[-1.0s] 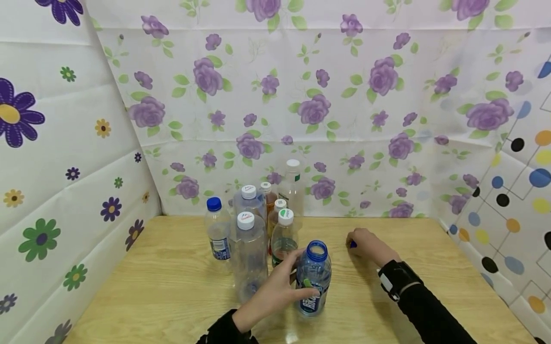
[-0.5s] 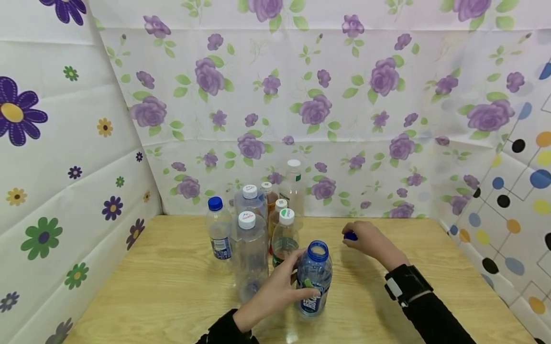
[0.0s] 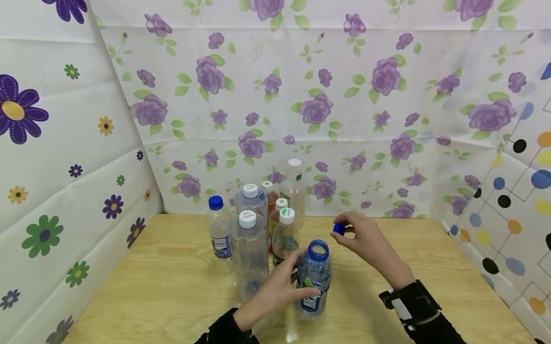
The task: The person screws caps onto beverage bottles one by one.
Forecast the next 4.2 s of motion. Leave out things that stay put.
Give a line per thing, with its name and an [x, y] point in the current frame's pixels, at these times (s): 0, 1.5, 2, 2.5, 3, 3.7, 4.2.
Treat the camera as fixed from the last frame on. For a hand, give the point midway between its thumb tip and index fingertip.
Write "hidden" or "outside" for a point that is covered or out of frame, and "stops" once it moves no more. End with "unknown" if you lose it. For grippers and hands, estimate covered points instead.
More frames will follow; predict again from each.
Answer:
wide blue bottle cap: [339, 228] [319, 247] stops
right hand: [328, 229] [318, 253] [314, 251] stops

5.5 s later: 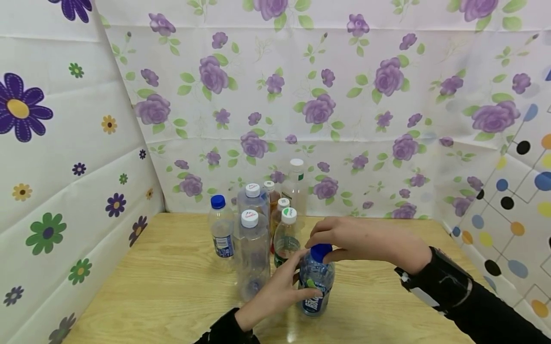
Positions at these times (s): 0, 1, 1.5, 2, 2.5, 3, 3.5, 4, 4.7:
wide-mouth blue plastic bottle: [316, 280] [316, 281] [316, 281] [316, 281] [318, 281] [317, 281] [307, 317] [198, 309] hidden
wide blue bottle cap: [321, 251] [320, 251] [321, 252] [321, 252] [322, 252] [322, 251] [312, 285] [189, 274] hidden
left hand: [312, 262] [313, 263] [313, 262] [314, 263] [314, 263] [315, 265] [303, 294] [196, 289] unknown
right hand: [312, 255] [315, 253] [314, 253] [316, 254] [315, 254] [328, 254] [322, 275] [322, 278] unknown

